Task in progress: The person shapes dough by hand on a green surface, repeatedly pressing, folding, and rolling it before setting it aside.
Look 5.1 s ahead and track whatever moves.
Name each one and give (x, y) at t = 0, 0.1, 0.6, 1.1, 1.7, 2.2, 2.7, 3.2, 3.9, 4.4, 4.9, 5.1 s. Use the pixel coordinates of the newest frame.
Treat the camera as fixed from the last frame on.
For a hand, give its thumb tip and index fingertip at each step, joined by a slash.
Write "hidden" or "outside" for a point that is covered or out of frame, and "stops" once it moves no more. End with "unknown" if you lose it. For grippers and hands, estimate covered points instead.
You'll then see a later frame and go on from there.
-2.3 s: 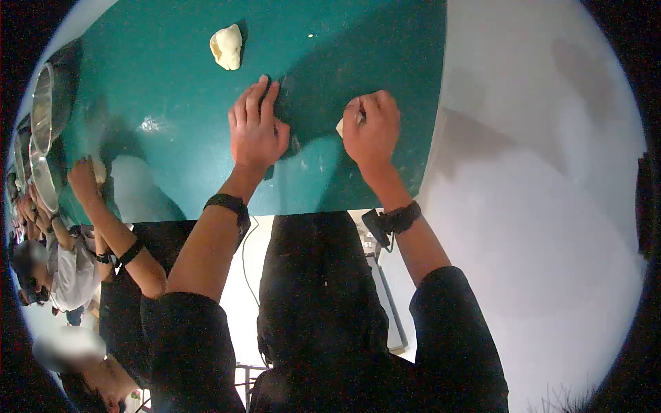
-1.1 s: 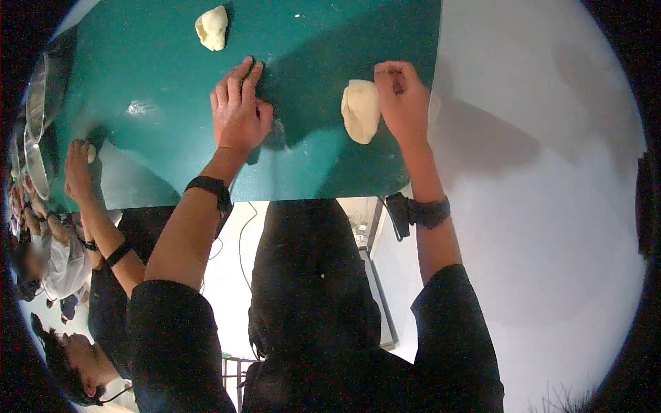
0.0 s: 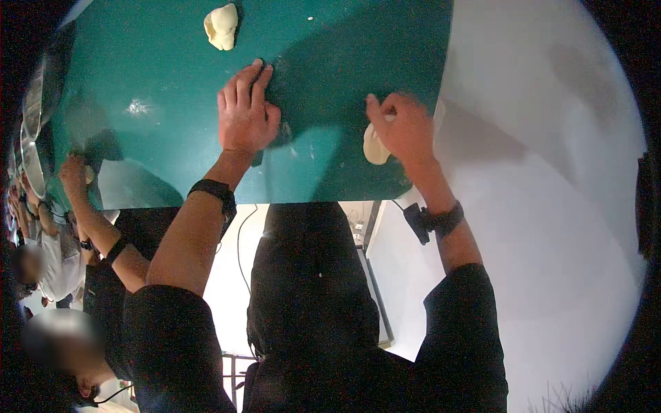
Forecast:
smooth pale dough piece: (380, 139) (385, 121) (381, 120) (388, 96) (395, 81) (389, 87) (382, 91) (393, 80) (397, 70) (405, 83) (395, 74) (404, 56)
right hand: (367, 102)/(384, 116) (382, 83)/(396, 97) (376, 102)/(386, 111) (395, 57)/(402, 51) (406, 26)/(408, 27) (384, 39)/(392, 45) (364, 70)/(374, 69) (390, 40)/(393, 37) (405, 18)/(407, 25) (380, 61)/(391, 60) (382, 35)/(386, 34) (402, 12)/(405, 12)

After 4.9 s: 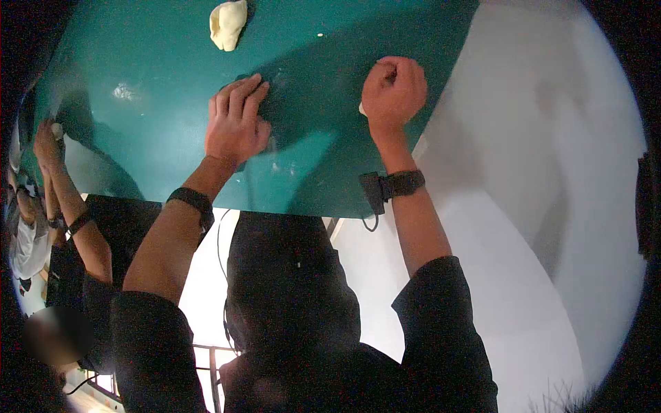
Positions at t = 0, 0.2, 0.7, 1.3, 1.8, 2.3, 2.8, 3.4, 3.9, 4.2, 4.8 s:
smooth pale dough piece: (382, 103) (396, 87) (386, 78) (399, 115) (380, 132) (366, 153) (360, 150) (349, 126) (353, 108) (349, 114) (355, 147)
right hand: (379, 62)/(383, 63) (404, 43)/(407, 44) (411, 34)/(413, 37) (390, 121)/(396, 121) (386, 127)/(410, 111) (358, 145)/(382, 147) (356, 124)/(374, 130) (343, 74)/(354, 78) (352, 41)/(363, 45) (356, 45)/(364, 50) (332, 123)/(347, 127)

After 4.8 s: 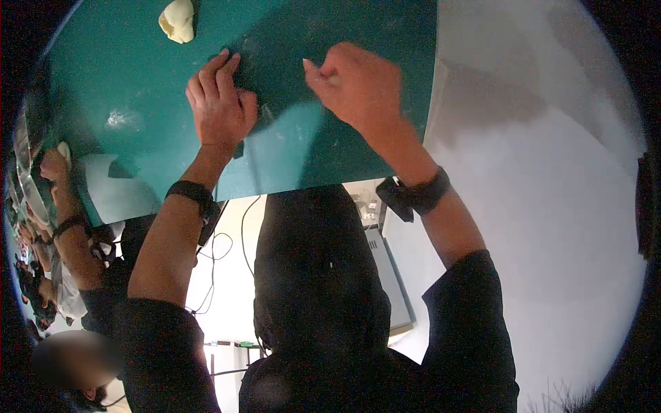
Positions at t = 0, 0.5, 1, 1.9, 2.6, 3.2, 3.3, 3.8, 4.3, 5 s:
smooth pale dough piece: (346, 88) (332, 57) (330, 34) (327, 61) (340, 31) (340, 28) (339, 35) (357, 72) (315, 42) outside
right hand: (309, 70)/(329, 69) (298, 12)/(310, 4) outside (307, 41)/(324, 49) outside outside outside (389, 41)/(396, 58) outside outside

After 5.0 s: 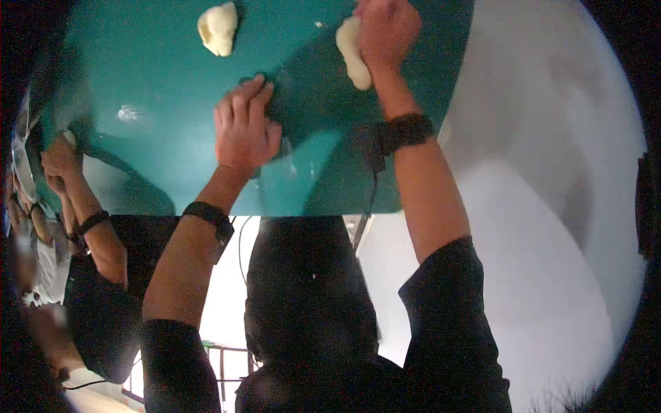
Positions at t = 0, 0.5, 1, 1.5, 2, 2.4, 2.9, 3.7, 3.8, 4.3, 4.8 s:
smooth pale dough piece: (356, 53) (359, 82) (347, 92) (357, 77) (356, 76) (351, 115) (343, 100) (345, 85) (343, 84) (347, 98) (347, 98)
right hand: outside (365, 90)/(383, 88) (334, 37)/(352, 25) outside (372, 2)/(372, 11) (320, 115)/(325, 109) (332, 70)/(335, 61) (352, 25)/(363, 19) (345, 26)/(359, 21) (452, 109)/(421, 119) (430, 136)/(437, 138)

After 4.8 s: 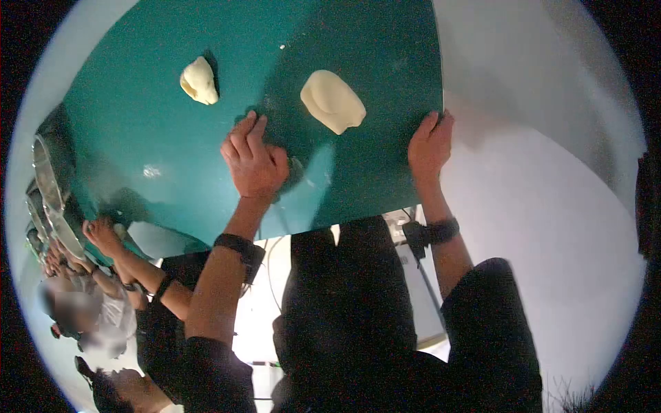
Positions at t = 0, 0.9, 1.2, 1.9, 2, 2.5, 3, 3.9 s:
smooth pale dough piece: (333, 101) (350, 117) (321, 140) (336, 183) (337, 183) (335, 177) (337, 162) (344, 158)
left hand: (268, 145)/(263, 118) (358, 114)/(351, 79) (324, 144)/(328, 104) (374, 148)/(371, 142) (379, 142)/(377, 137) (382, 127)/(388, 117) (383, 98)/(387, 94) (376, 144)/(370, 140)

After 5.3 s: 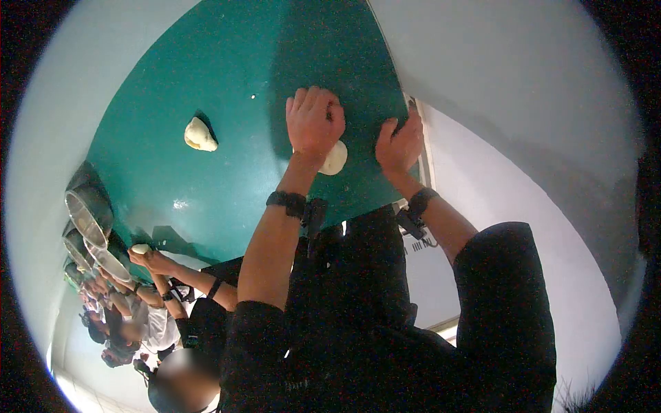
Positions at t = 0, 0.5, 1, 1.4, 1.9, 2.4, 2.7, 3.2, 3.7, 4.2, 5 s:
smooth pale dough piece: (325, 156) (325, 147) (325, 161) (317, 148) (316, 130) (321, 118) (322, 116) (304, 170) (300, 201) (298, 195) (304, 173)
left hand: (330, 101)/(333, 101) (301, 87)/(309, 85) (352, 152)/(348, 142) (347, 109)/(344, 103) (360, 88)/(359, 87) (365, 72)/(363, 73) (368, 63)/(363, 62) (335, 119)/(336, 116) (309, 185)/(306, 184) (318, 170)/(318, 169) (326, 128)/(326, 128)

